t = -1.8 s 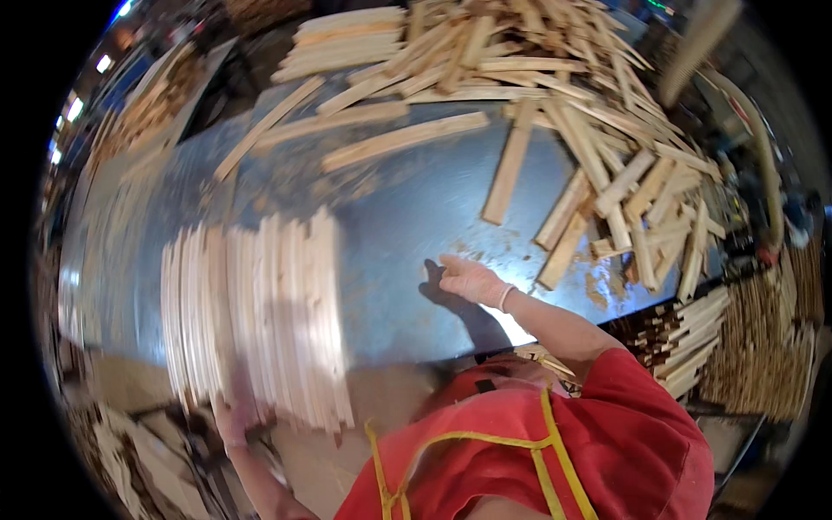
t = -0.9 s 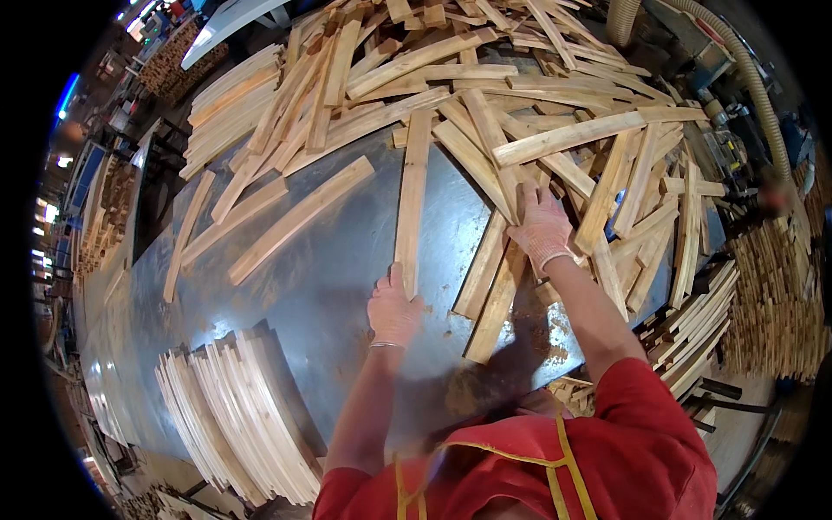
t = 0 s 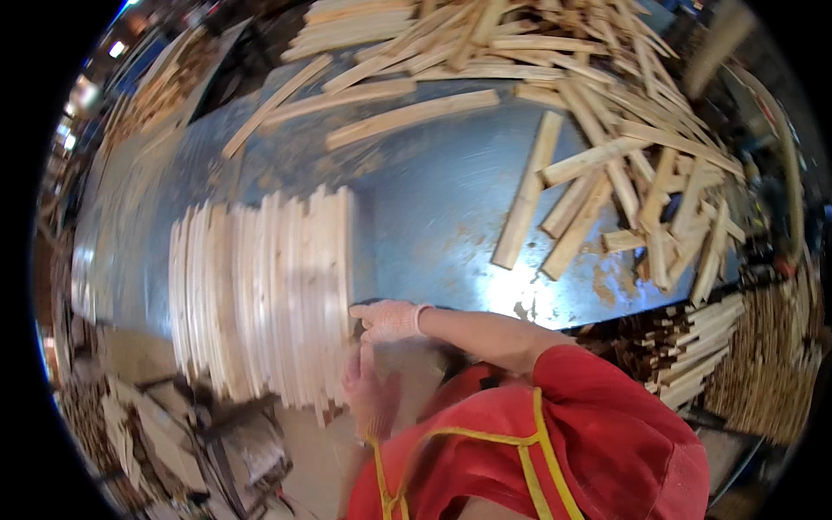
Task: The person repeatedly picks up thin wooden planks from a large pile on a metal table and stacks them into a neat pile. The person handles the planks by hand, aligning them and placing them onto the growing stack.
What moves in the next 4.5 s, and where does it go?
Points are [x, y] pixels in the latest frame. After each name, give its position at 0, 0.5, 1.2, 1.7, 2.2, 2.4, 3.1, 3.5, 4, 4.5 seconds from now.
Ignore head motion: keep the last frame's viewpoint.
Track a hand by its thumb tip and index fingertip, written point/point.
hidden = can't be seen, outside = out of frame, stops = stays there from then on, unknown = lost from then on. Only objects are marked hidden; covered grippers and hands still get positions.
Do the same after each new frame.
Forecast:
pale wooden plank: [528, 188] [528, 188] [527, 188] [372, 273] [354, 284] [354, 284] [354, 284] hidden hidden hidden
pale wooden plank: hidden [623, 174] [623, 194] [383, 271] [365, 285] [365, 285] [365, 285] hidden hidden hidden
tan wooden plank: [591, 159] [591, 159] [591, 159] [591, 159] [512, 153] [471, 213] [444, 245] [369, 279] stops
thin wooden plank: hidden hidden hidden [597, 183] [597, 183] [556, 176] [460, 210] [460, 210] [460, 210] [430, 219]
thin wooden plank: hidden hidden hidden hidden hidden [559, 132] [475, 178] [475, 178] [475, 178] [439, 179]
thin wooden plank: hidden hidden hidden [618, 145] [618, 145] [618, 145] [495, 170] [486, 172] [486, 172] [450, 177]
pale wooden plank: hidden hidden [664, 184] [664, 184] [664, 184] [664, 184] [664, 184] [664, 184] [664, 184] [623, 180]
left hand: [394, 376]/[367, 345] [463, 335]/[459, 300] [508, 286]/[501, 260] [421, 371]/[399, 342] [451, 350]/[436, 322] [466, 311]/[444, 278] [459, 345]/[457, 322] [412, 377]/[388, 351] [463, 310]/[429, 272] [466, 254]/[433, 231]
right hand: [368, 336]/[363, 313] [584, 196]/[577, 174] [623, 226]/[618, 213] [392, 310]/[398, 295] [516, 209]/[521, 191] [535, 193]/[541, 183] [498, 219]/[492, 200] [376, 333]/[386, 311] [583, 168]/[596, 160] [615, 189]/[625, 177]

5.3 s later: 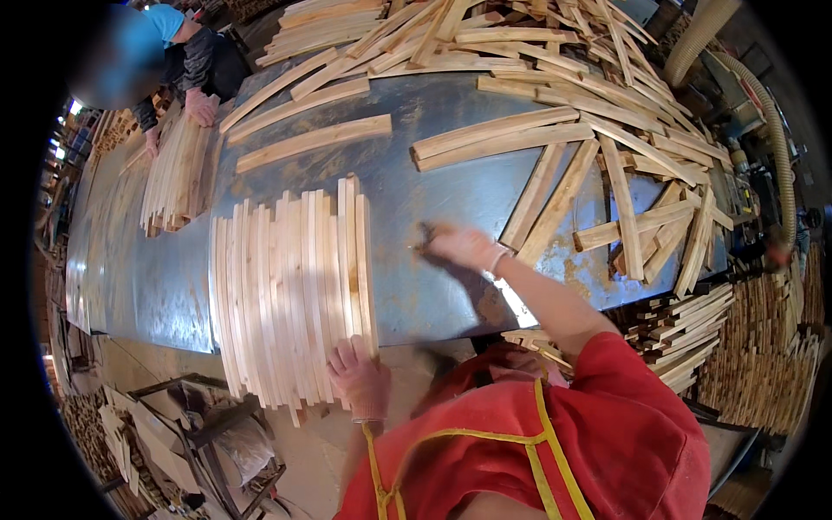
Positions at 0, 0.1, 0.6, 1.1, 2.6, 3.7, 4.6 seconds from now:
pair of wooden planks: [501, 138] [501, 138] [499, 146] [470, 234] [375, 305] hidden hidden
tan wooden plank: [532, 199] [532, 199] [532, 199] [538, 185] [394, 288] hidden hidden
tan wooden plank: [558, 208] [558, 208] [558, 208] [558, 208] [482, 258] [393, 290] hidden
pale wooden plank: [623, 208] [623, 208] [623, 208] [623, 208] hidden [628, 201] [409, 284]
left hand: [378, 363]/[353, 337] [379, 360]/[354, 334] [454, 316]/[432, 274] [444, 331]/[422, 297] [319, 392]/[315, 391] [360, 341]/[334, 317] [397, 381]/[371, 350]
right hand: [437, 248]/[436, 236] [497, 195]/[501, 177] [492, 166]/[467, 138] [539, 169]/[556, 152] [474, 246]/[485, 225] [614, 217]/[624, 207] [478, 279]/[474, 260]

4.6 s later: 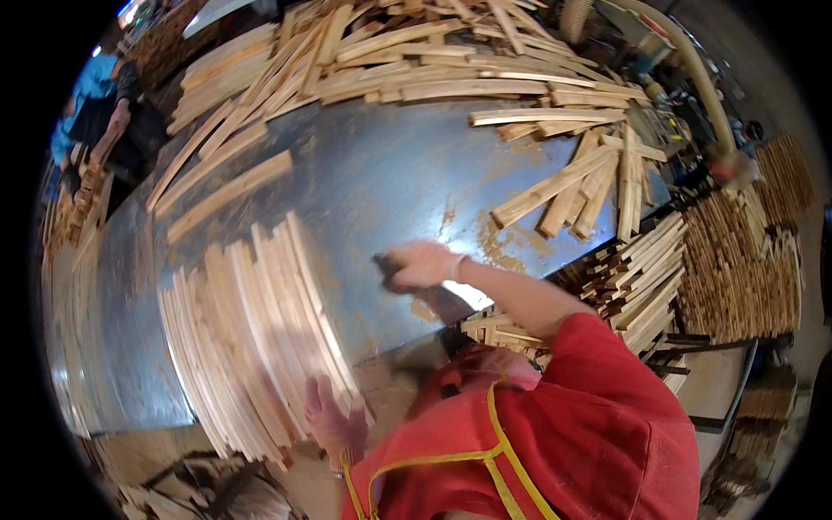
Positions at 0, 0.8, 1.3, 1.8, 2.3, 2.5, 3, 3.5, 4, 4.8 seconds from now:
tan wooden plank: [553, 186] [488, 217] [383, 214] [326, 296] hidden hidden hidden hidden hidden hidden
pale wooden plank: hidden [486, 79] [446, 177] [331, 296] hidden hidden hidden hidden hidden hidden
tan wooden plank: hidden [544, 175] [544, 175] [544, 175] [515, 198] [499, 198] [492, 210] [385, 295] [343, 305] hidden
pale wooden plank: hidden hidden [500, 210] [500, 210] [500, 210] [492, 202] [483, 200] [371, 292] [333, 305] hidden
pale wooden plank: hidden hidden hidden [571, 182] [571, 182] [574, 176] [573, 209] [397, 297] [352, 306] hidden
pale wooden plank: hidden hidden hidden hidden [584, 118] [584, 118] [584, 118] [584, 118] [569, 130] [445, 229]
pale wooden plank: hidden hidden hidden hidden hidden hidden [483, 97] [483, 97] [483, 97] [444, 122]
left hand: [358, 402]/[323, 378] [437, 305]/[418, 277] [411, 317]/[404, 312] [391, 384]/[360, 363] [430, 337]/[405, 303] [461, 295]/[437, 256] [441, 277]/[418, 241] [410, 370]/[386, 348] [433, 347]/[408, 311] [450, 310]/[434, 296]
right hand: [402, 283]/[395, 266] [503, 102]/[513, 83] [474, 206]/[480, 174] [350, 329]/[350, 314] [495, 223]/[504, 206] [542, 182]/[559, 175] [569, 203]/[582, 189] [408, 317]/[406, 284] [520, 172]/[512, 165] [487, 155]/[482, 141]

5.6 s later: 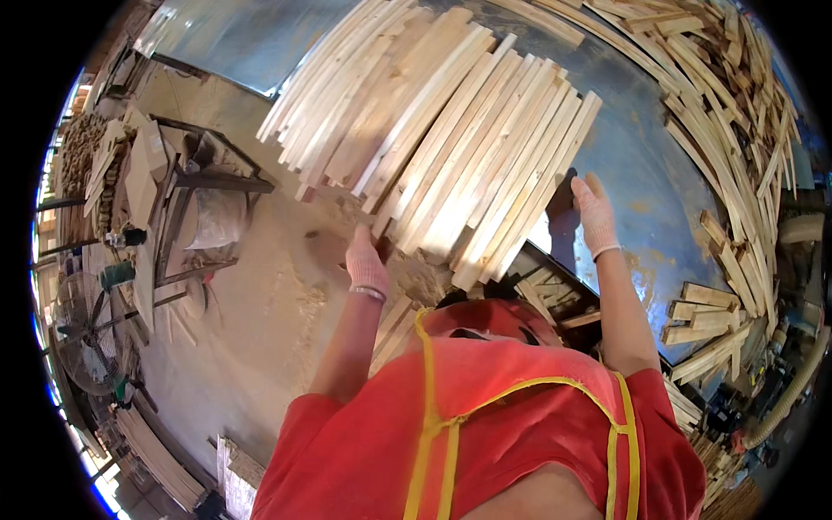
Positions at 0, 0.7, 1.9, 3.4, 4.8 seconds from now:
bundle of aligned planks: [484, 169] [533, 171] [500, 163] [491, 156] [277, 43]
orange-brown wooden plank: [422, 123] [422, 123] [441, 102] [433, 141] [230, 42]
pair of wooden planks: hidden hidden [644, 88] [644, 88] [503, 12]
left hand: [367, 229]/[378, 236] [502, 137]/[465, 122] [413, 158]/[427, 141] [409, 123]/[401, 112] [277, 75]/[273, 56]
right hand: [573, 179]/[583, 176] [569, 144]/[583, 153] [557, 233]/[559, 210] [503, 201]/[524, 185] [504, 20]/outside

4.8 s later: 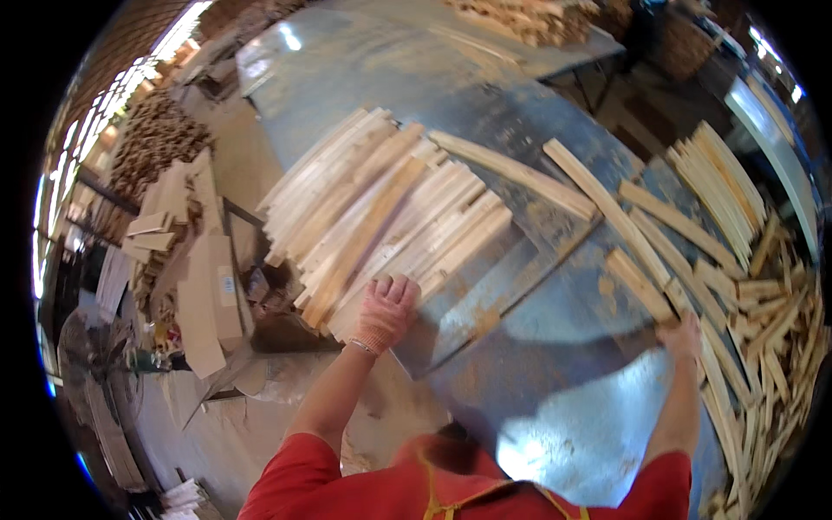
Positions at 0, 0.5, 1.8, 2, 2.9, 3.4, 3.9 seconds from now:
pair of wooden planks: [657, 305] [617, 325] [429, 289] hidden hidden hidden hidden
pale wooden plank: [605, 208] [605, 208] [558, 168] [520, 181] [546, 274] hidden hidden
pale wooden plank: [514, 173] [514, 173] [514, 173] [488, 172] [552, 278] hidden hidden
tan wooden plank: hidden hidden hidden hidden [647, 424] [590, 371] [455, 281]
left hand: [411, 316]/[412, 287] [449, 348]/[451, 320] [455, 345]/[461, 315] [435, 335]/[446, 308] [517, 341]/[522, 307] [479, 340]/[482, 323] [426, 324]/[428, 297]
right hand: [658, 333]/[684, 305] [627, 369]/[649, 342] [564, 196]/[573, 171] [546, 214]/[549, 178] [658, 400]/[678, 394] [621, 360]/[618, 352] [619, 398]/[637, 387]

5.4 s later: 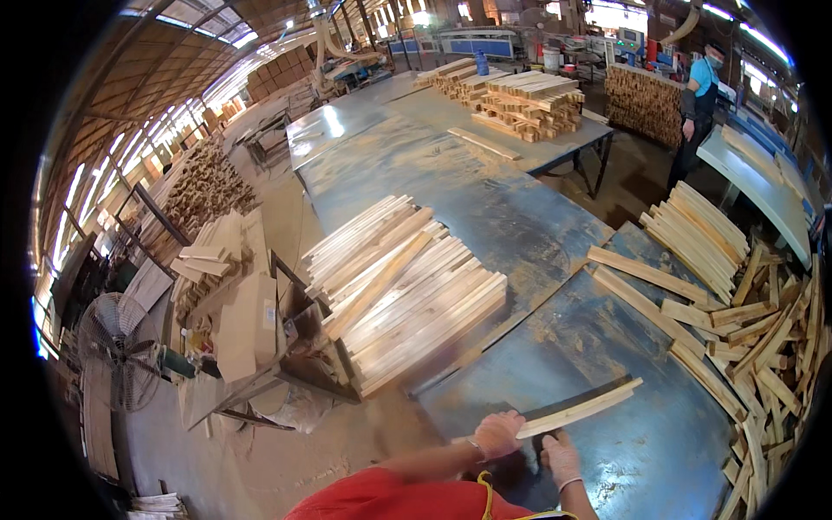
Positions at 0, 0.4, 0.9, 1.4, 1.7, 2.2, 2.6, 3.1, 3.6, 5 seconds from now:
pale wooden plank: [553, 419] [444, 342] [440, 347] [440, 347] [440, 347] hidden hidden hidden hidden hidden
pale wooden plank: hidden hidden [690, 368] [635, 384] [550, 358] [438, 337] hidden hidden hidden hidden
rough brown wooden plank: hidden hidden hidden hidden hidden [704, 514] [694, 514] [665, 451] [578, 446] [603, 432]
pale wooden plank: hidden hidden hidden hidden hidden [685, 459] [685, 459] [667, 458] [624, 464] [665, 466]
left hand: [520, 439]/[518, 426] [438, 374]/[435, 352] [540, 395]/[537, 370] [553, 400]/[549, 373] [508, 398]/[511, 381] [416, 340]/[412, 314] [550, 472]/[572, 447] [594, 484]/[595, 467] [557, 431]/[565, 440] [542, 460]/[553, 452]
right hand: [548, 439]/[553, 433] [617, 434]/[617, 435] [693, 379]/[701, 356] [637, 370]/[642, 372] [583, 376]/[589, 368] [621, 460]/[629, 454] [661, 518]/outside [687, 474]/[698, 450] [622, 463]/[619, 459] [674, 494]/[673, 493]

